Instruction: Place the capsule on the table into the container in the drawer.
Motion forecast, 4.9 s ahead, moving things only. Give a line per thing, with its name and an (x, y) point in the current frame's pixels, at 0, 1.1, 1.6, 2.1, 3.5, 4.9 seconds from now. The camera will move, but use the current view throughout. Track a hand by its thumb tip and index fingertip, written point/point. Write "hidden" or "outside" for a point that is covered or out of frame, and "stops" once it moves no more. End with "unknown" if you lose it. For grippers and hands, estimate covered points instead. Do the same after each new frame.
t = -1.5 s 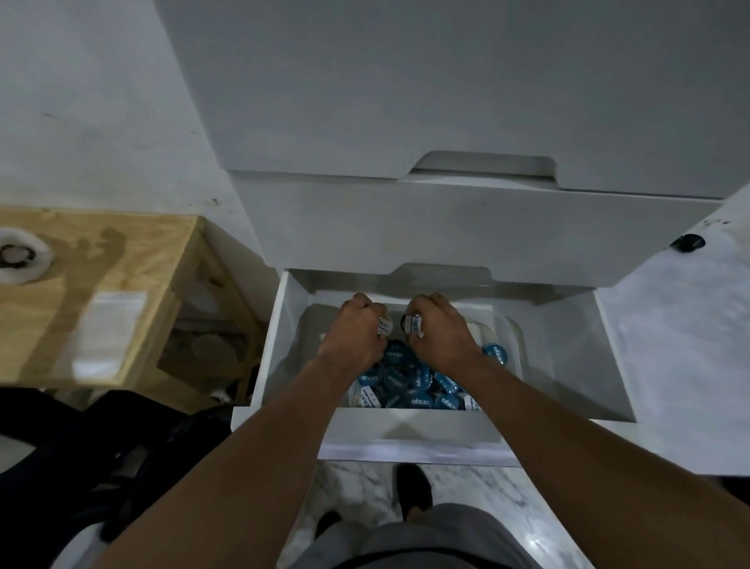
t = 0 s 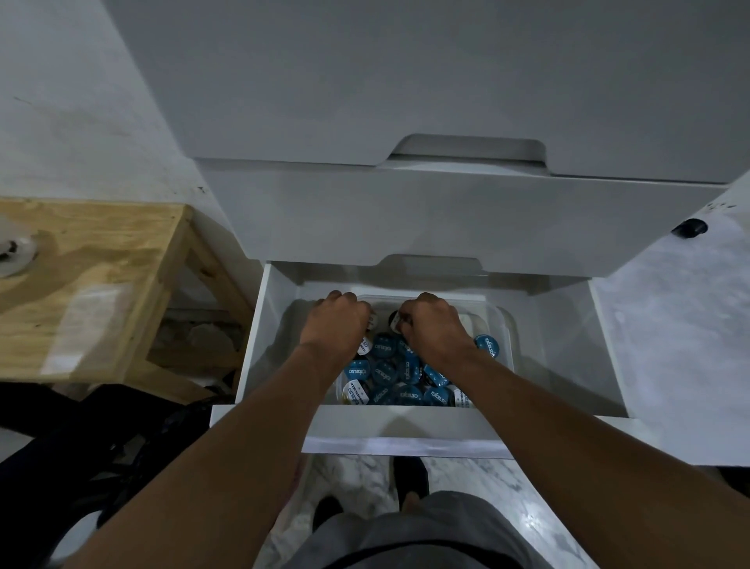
white-lidded coffee capsule: hidden (661, 230) (661, 230) (661, 230) (674, 221) (673, 241)
teal coffee capsule: (693, 228) (693, 228) (693, 228) (693, 228) (693, 228) (743, 245)
left hand: (343, 318)/(357, 310) (365, 317)/(358, 302) (451, 406)/(433, 375) (739, 450)/(707, 406) (703, 223)/(699, 214) (721, 237)/(711, 225)
right hand: (410, 323)/(404, 318) (417, 316)/(420, 300) (543, 416)/(550, 382) outside (749, 234)/(738, 220) (733, 250)/(735, 240)

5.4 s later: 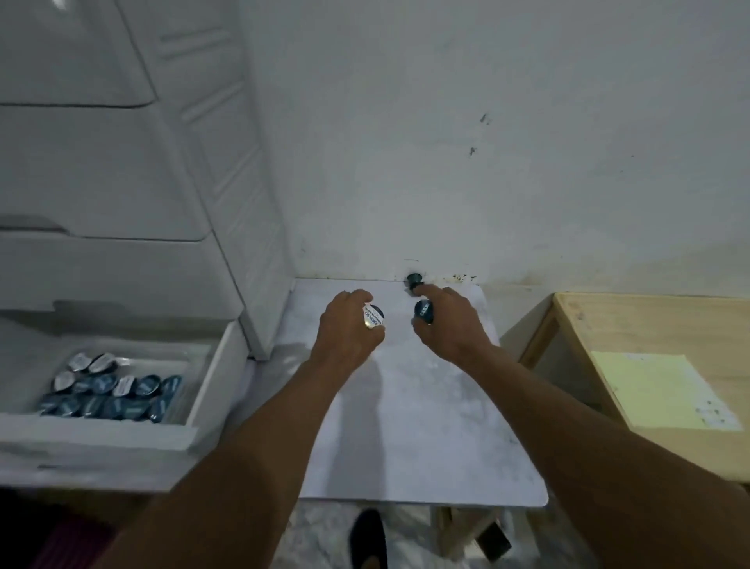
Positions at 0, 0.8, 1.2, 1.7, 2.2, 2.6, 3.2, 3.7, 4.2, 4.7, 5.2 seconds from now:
white-lidded coffee capsule: (373, 316) (42, 429) (9, 390) (105, 354) (127, 355) (136, 359) (137, 359) (134, 360) stops
teal coffee capsule: (423, 310) (112, 404) (64, 382) (146, 356) (152, 354) (150, 359) stops
left hand: (382, 324)/(372, 298) (37, 450)/(34, 416) outside (94, 364)/(100, 338) (112, 359)/(123, 345) (118, 362)/(127, 347) (116, 353)/(128, 347) (112, 350)/(125, 345) (98, 351)/(109, 341) (27, 378)/(45, 368) (64, 397)/(89, 377)
right hand: (415, 316)/(416, 291) (97, 430)/(100, 400) (42, 406)/(58, 374) (137, 370)/(140, 346) (139, 366)/(148, 344) (138, 366)/(145, 357) (150, 360)/(150, 359) (143, 362)/(145, 358) (137, 356)/(149, 351) (92, 391)/(118, 381) (124, 427)/(152, 421)

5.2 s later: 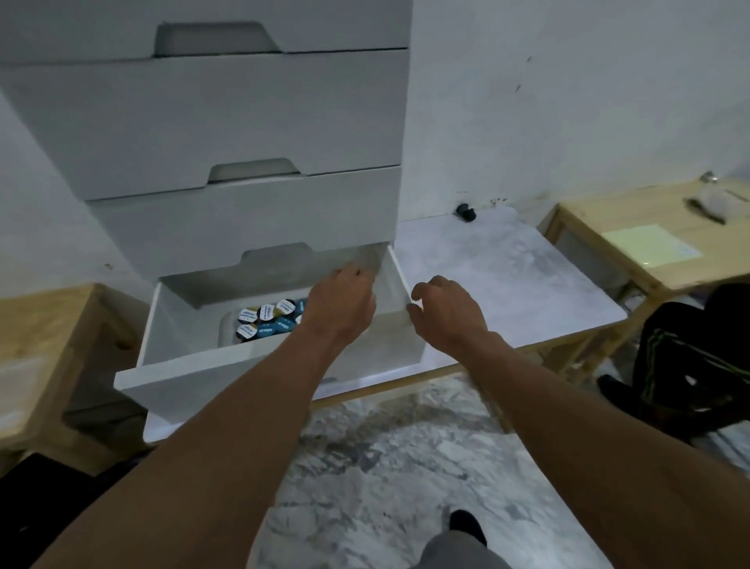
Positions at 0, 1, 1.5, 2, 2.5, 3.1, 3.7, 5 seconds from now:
teal coffee capsule: (462, 209) (462, 209) (462, 209) (462, 209) (467, 210) (460, 220) (470, 217) (337, 280)
teal coffee capsule: (468, 215) (468, 215) (469, 213) (471, 212) (486, 216) (483, 217) (499, 215) (384, 264)
left hand: (369, 288)/(367, 277) (523, 222)/(514, 222) (491, 189)/(488, 191) (457, 201)/(459, 197) (475, 204)/(466, 204) (468, 220)/(461, 211) (480, 217)/(470, 204) (345, 294)/(339, 272)
right hand: (415, 301)/(420, 299) (575, 239)/(573, 244) (532, 209)/(531, 212) (475, 201)/(468, 197) (494, 211)/(489, 210) (485, 212)/(480, 207) (501, 217)/(494, 207) (384, 275)/(374, 254)

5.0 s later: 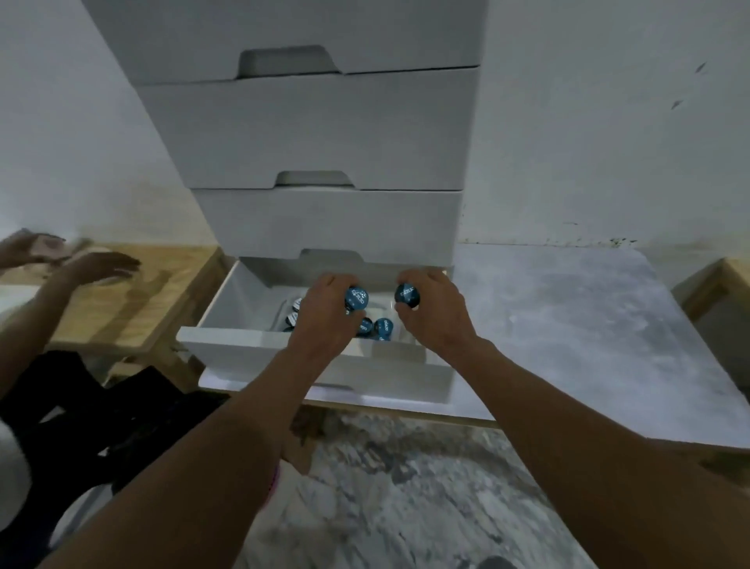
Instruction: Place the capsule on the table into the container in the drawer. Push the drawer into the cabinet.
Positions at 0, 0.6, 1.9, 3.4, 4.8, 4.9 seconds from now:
teal coffee capsule: (407, 294) (379, 297) (376, 300) (365, 302) stops
left hand: (359, 314)/(358, 291) (348, 305)/(349, 281) (361, 306)/(366, 295) (325, 307)/(327, 304) (265, 350)/(272, 341) (266, 349)/(272, 342)
right hand: (402, 305)/(399, 281) (381, 312)/(375, 292) (380, 307)/(381, 306) (382, 323)/(387, 321) (345, 353)/(350, 349) (346, 352)/(351, 349)

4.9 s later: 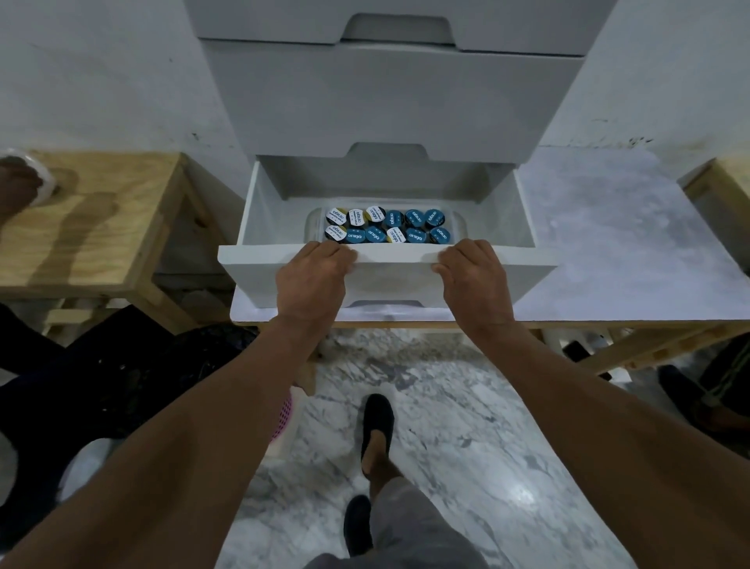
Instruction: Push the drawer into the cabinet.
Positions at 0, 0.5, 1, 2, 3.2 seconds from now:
white plastic drawer: (388, 243) (390, 211) (387, 192) (387, 187) (383, 183)
left hand: (340, 269)/(347, 261) (342, 230)/(351, 225) (333, 183)/(343, 185) (338, 166)/(341, 163) (370, 158)/(323, 109)
right hand: (437, 264)/(443, 260) (441, 229)/(444, 224) (437, 182)/(437, 192) (431, 172)/(434, 170) (413, 167)/(453, 116)

